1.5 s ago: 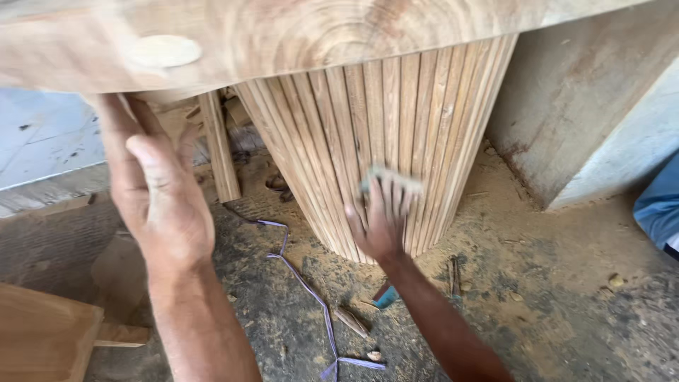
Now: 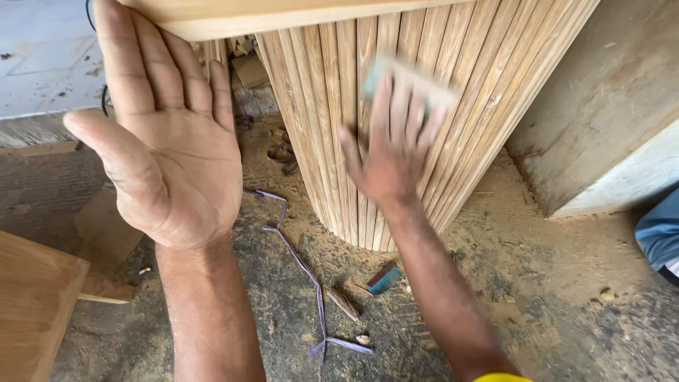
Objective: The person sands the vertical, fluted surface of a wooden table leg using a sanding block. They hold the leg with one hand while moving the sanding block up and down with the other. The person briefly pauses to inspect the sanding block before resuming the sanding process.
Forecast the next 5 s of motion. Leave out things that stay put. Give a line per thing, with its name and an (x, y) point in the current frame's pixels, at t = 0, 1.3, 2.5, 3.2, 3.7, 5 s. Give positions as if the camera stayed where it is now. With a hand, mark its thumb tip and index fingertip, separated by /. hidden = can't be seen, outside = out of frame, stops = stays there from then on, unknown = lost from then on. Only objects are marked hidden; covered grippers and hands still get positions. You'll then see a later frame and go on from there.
folded teal and gray sandpaper: (408, 85) (404, 59) (441, 113) (472, 124) (444, 215) (467, 218)
left hand: (76, 132)/(111, 23) (103, 114)/(121, 27) (153, 88)/(120, 14) (182, 79)/(127, 21) (207, 87)/(134, 48) (209, 101)/(167, 52)
right hand: (341, 136)/(387, 89) (323, 117)/(376, 61) (364, 149)/(424, 109) (369, 151)/(451, 119) (417, 219)/(455, 213) (458, 203)/(481, 208)

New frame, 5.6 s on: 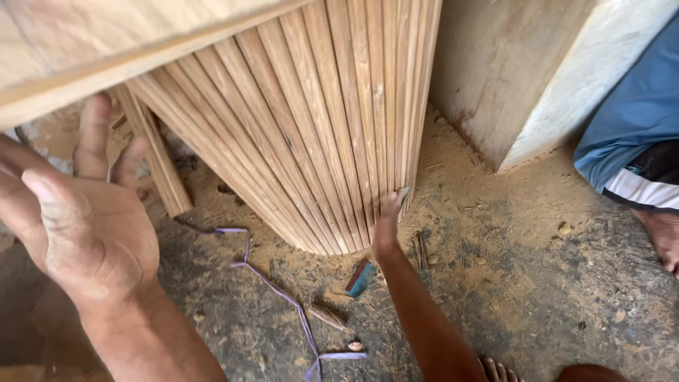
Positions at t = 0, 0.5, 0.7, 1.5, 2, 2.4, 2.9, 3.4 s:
folded teal and gray sandpaper: (400, 198) (386, 100) (383, 209) (382, 216) (372, 223) (358, 156) (361, 163) (358, 247)
left hand: (43, 188)/outside (47, 186)/outside (30, 200)/outside (62, 221)/(39, 148) (68, 224)/(16, 150) (62, 223)/(39, 157) (46, 232)/outside (45, 252)/outside
right hand: (389, 191)/(411, 179) (350, 142)/(378, 104) (364, 208)/(391, 189) (375, 207)/(384, 219) (341, 239)/(372, 223) (308, 201)/(357, 166) (330, 191)/(375, 166) (325, 241)/(358, 221)

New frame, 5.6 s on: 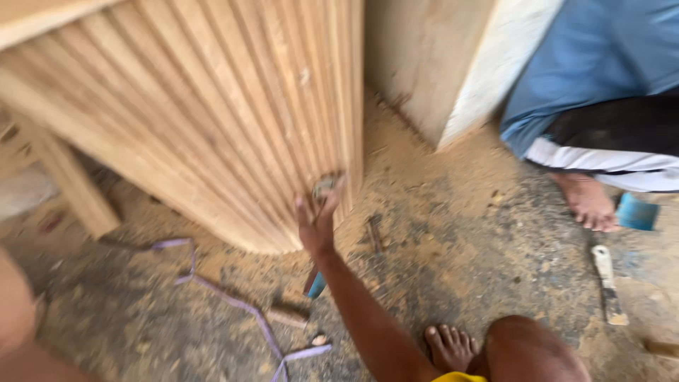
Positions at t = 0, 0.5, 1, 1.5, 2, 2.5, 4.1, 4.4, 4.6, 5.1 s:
folded teal and gray sandpaper: (328, 187) (304, 115) (305, 96) (300, 142) (282, 180) (236, 156) (252, 155) (218, 119) (262, 213) (228, 169)
right hand: (293, 203)/(323, 184) (278, 170)/(306, 125) (269, 166)/(302, 117) (251, 182)/(290, 131) (241, 219)/(267, 172) (205, 221)/(219, 163) (213, 209)/(228, 158) (190, 202)/(206, 139) (241, 257)/(246, 221) (191, 240)/(225, 166)

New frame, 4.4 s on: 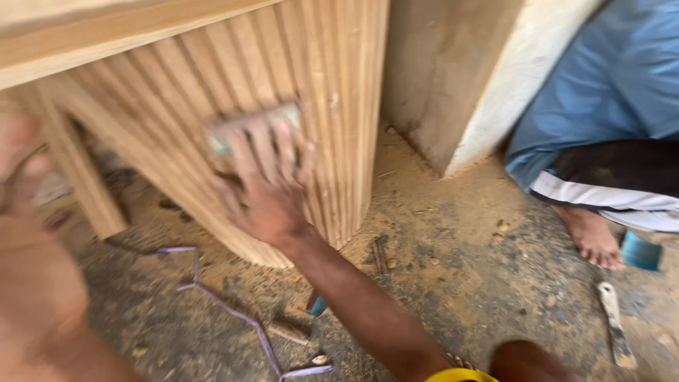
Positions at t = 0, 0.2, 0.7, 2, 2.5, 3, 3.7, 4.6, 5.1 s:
folded teal and gray sandpaper: (255, 126) (281, 218) (258, 173) (275, 202) (278, 190) (245, 121) (256, 169) (281, 209) (273, 237)
left hand: (18, 193)/(14, 141) outside outside unknown
right hand: (221, 200)/(241, 144) (257, 258)/(265, 224) (217, 235)/(255, 170) (251, 248)/(264, 200) (253, 237)/(268, 184) (195, 198)/(221, 135) (226, 215)/(247, 172) (260, 241)/(262, 211) (275, 261)/(271, 252)

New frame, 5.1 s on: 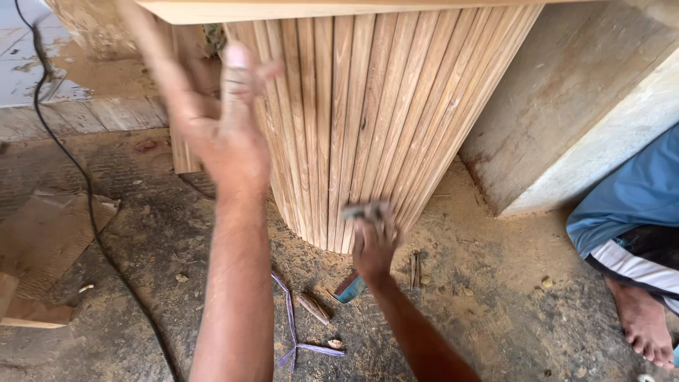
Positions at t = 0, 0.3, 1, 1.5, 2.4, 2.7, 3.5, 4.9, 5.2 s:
folded teal and gray sandpaper: (366, 211) (354, 187) (299, 138) (306, 137) (330, 130) (326, 101) (325, 46) (331, 216) (344, 127)
left hand: (238, 58)/(129, 27) (309, 119)/(286, 84) (292, 82)/(295, 119) (297, 85)/(301, 120) (353, 145)/(342, 115) (335, 114)/(314, 87) (343, 47)/(339, 38) (335, 215)/(333, 206) (339, 147)/(338, 134)
right hand: (361, 232)/(360, 223) (360, 198)/(352, 190) (360, 209)/(361, 175) (366, 148)/(416, 103) (361, 151)/(412, 108) (363, 151)/(408, 111) (367, 151)/(413, 112) (367, 157)/(412, 118) (371, 151)/(415, 112)

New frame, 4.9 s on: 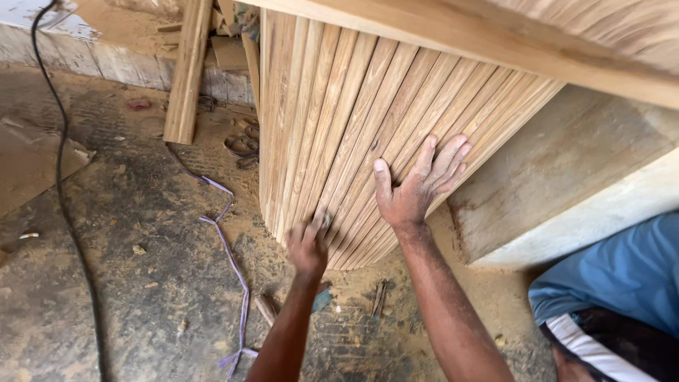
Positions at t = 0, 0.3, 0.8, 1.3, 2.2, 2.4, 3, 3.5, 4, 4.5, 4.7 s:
folded teal and gray sandpaper: (323, 221) (361, 138) (319, 208) (307, 217) (323, 103) (298, 181) (293, 201) (297, 147) (299, 154) (321, 104) (287, 170)
left hand: (326, 220)/(327, 211) (350, 155)/(354, 142) (314, 213)/(315, 208) (309, 216)/(309, 208) (324, 127)/(325, 115) (304, 181)/(305, 172) (301, 207)/(298, 197) (304, 160)/(294, 143) (314, 154)/(310, 147) (324, 118)/(322, 98) (294, 172)/(291, 167)
right hand: (376, 172)/(430, 146) (380, 167)/(434, 141) (373, 169)/(429, 142) (368, 175)/(422, 148) (364, 176)/(419, 146) (364, 176)/(418, 146) (365, 177)/(419, 148) (364, 181)/(414, 149) (362, 181)/(413, 149) (363, 180)/(413, 150) (360, 182)/(410, 153)

